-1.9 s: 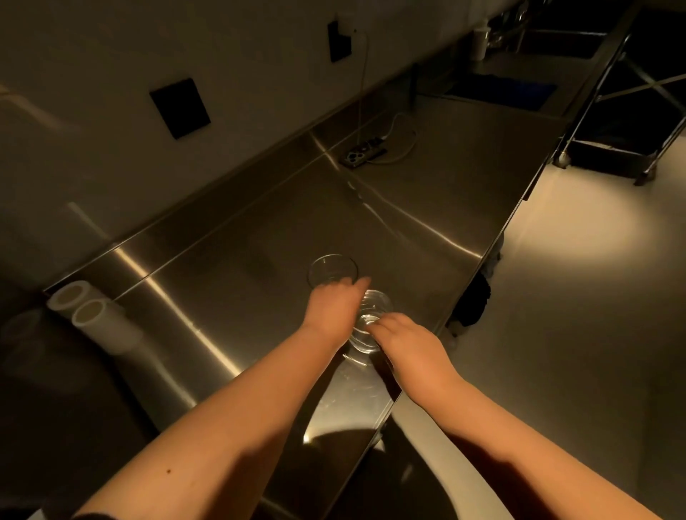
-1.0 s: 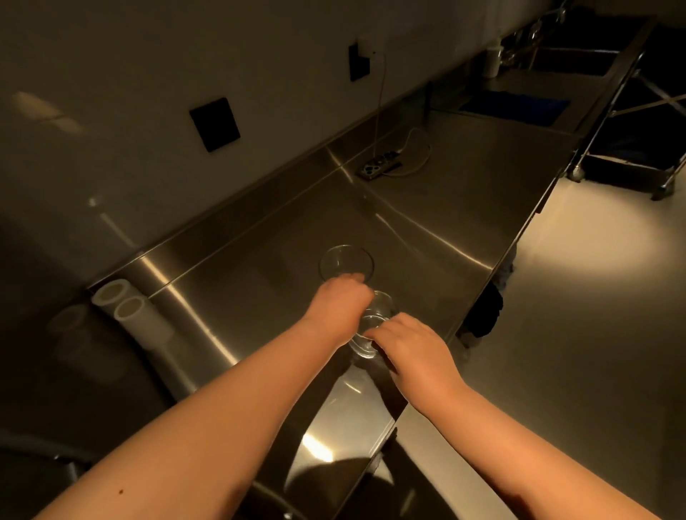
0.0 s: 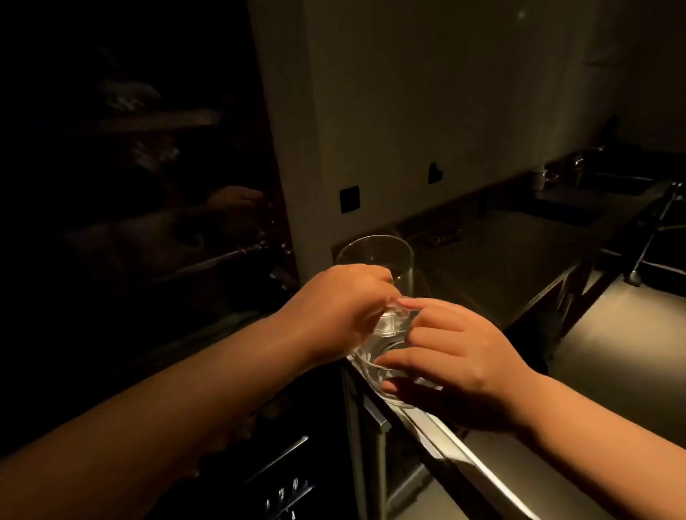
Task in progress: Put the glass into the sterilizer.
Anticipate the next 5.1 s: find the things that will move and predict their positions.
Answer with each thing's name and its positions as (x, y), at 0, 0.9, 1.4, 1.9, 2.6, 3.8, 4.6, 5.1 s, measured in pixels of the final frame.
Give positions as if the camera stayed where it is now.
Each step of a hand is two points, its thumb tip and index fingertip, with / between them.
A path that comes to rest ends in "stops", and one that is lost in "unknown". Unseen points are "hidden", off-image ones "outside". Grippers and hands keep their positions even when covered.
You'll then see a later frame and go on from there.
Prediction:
tall clear glass: (375, 277) outside outside outside hidden hidden hidden hidden
short round glass: (393, 354) outside outside outside hidden hidden hidden hidden
sterilizer door with red control panel: (150, 204) (150, 204) (150, 204) (150, 204) (150, 204) (42, 222) outside (107, 298)
left hand: (391, 312)/(400, 315) outside outside outside unknown
right hand: (377, 367)/(377, 349) (127, 359)/(92, 382) (112, 402)/(101, 435) (121, 404)/(108, 437) (120, 412)/(112, 446) outside unknown

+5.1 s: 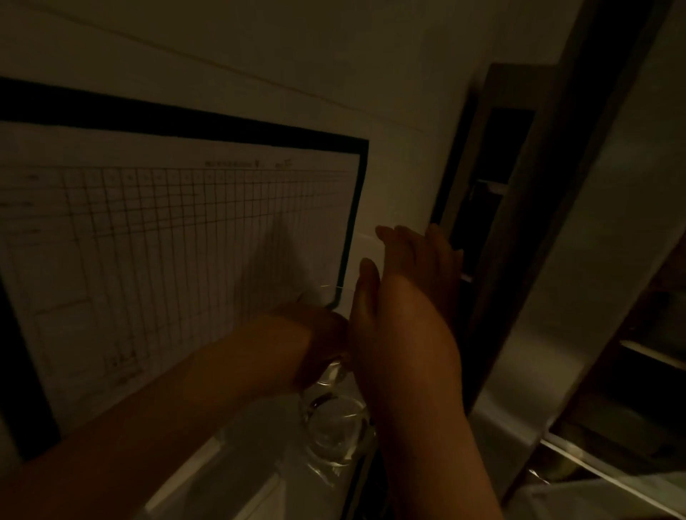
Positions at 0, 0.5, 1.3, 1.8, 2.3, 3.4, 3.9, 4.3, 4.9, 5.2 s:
tall clear glass: (337, 328) (353, 321) (403, 292) (538, 281) outside (644, 157) (632, 163) (616, 165) (605, 170) (598, 166)
short round glass: (344, 409) (361, 402) (409, 364) (539, 367) (682, 316) (652, 198) (643, 206) (654, 197) (684, 192) (682, 184)
sterilizer door with red control panel: (606, 322) (606, 376) outside outside stops
right hand: (358, 254)/(374, 214) (386, 272)/(408, 244) (344, 387)/(462, 288) (472, 381)/(567, 307) (620, 323)/outside (609, 206)/outside (603, 215)/(672, 161) (615, 207)/outside (651, 184)/outside (645, 178)/outside

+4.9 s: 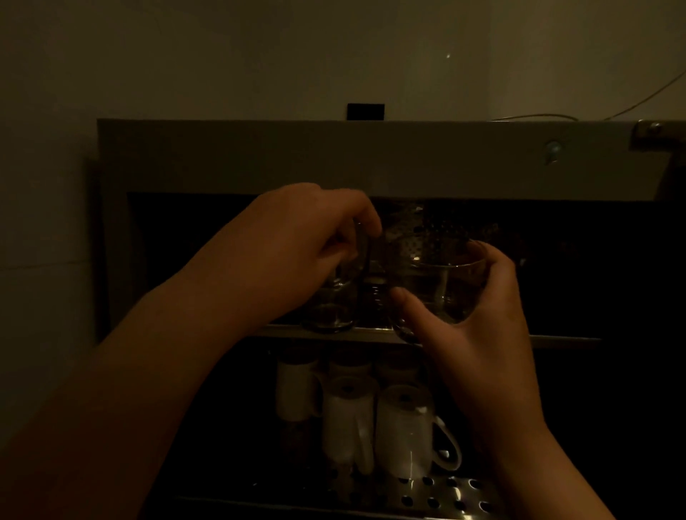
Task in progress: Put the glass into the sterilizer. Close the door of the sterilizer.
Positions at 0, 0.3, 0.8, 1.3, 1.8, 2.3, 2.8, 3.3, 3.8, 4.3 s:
tall clear glass: (332, 279) (321, 273) (318, 275) (321, 272) (326, 270) (328, 271) (328, 271) (328, 271) (328, 271) hidden
short round glass: (437, 292) (429, 276) (424, 275) (423, 285) (421, 292) (414, 293) (414, 293) (414, 293) (414, 293) hidden
left hand: (356, 244)/(386, 232) (345, 245)/(364, 228) (338, 259)/(356, 240) (342, 267)/(354, 252) (340, 286)/(344, 267) (356, 348)/(345, 319) (367, 365)/(349, 315) outside/(489, 413) unknown
right hand: (395, 298)/(467, 235) (385, 284)/(454, 230) (382, 274)/(455, 223) (386, 291)/(447, 252) (404, 304)/(444, 258) (404, 361)/(413, 321) (403, 373)/(417, 319) outside/(655, 459) unknown

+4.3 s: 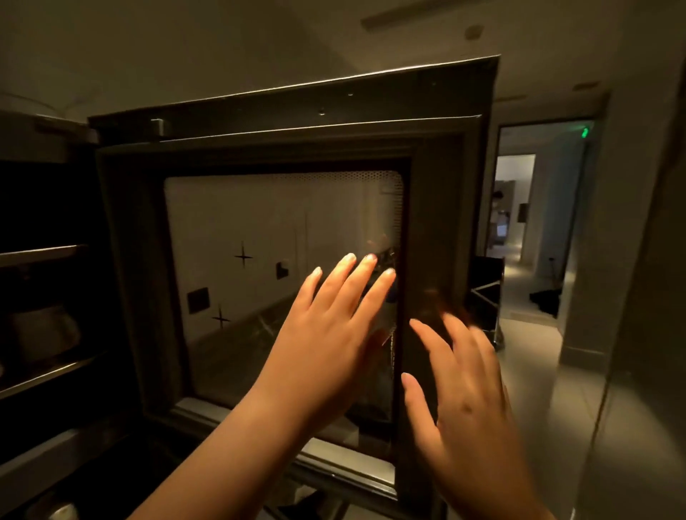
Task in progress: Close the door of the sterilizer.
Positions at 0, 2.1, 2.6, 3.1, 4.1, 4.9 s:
sterilizer door with red control panel: (289, 289) hidden hidden outside outside outside
sterilizer glass door with recessed silver handle: (322, 504) (322, 504) (322, 504) (322, 504) (322, 504) outside

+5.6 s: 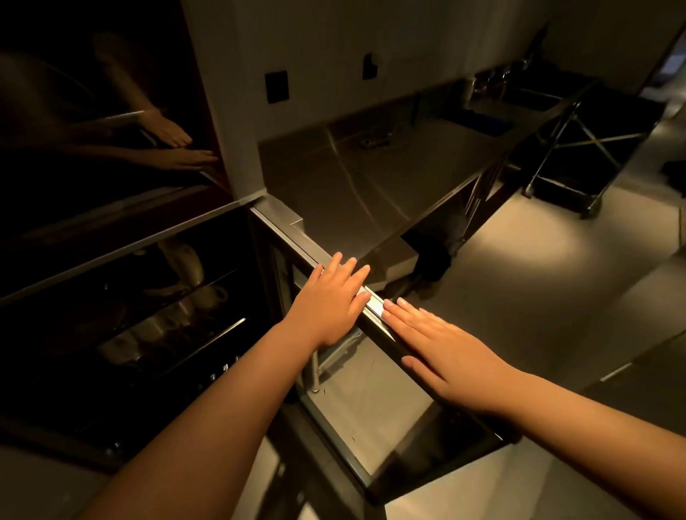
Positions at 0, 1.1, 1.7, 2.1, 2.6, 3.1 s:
sterilizer glass door with recessed silver handle: (370, 386) (216, 456) (131, 424) (130, 380) (134, 360) (174, 353)
left hand: (368, 290)/(367, 262) (203, 332)/(211, 295) (104, 386)/(55, 351) (95, 363)/(42, 336) (79, 357)/(38, 321) (102, 345)/(54, 313)
right hand: (396, 354)/(385, 306) (223, 432)/(182, 391) (140, 393)/(77, 355) (110, 362)/(49, 329) (94, 350)/(46, 311) (98, 345)/(66, 304)

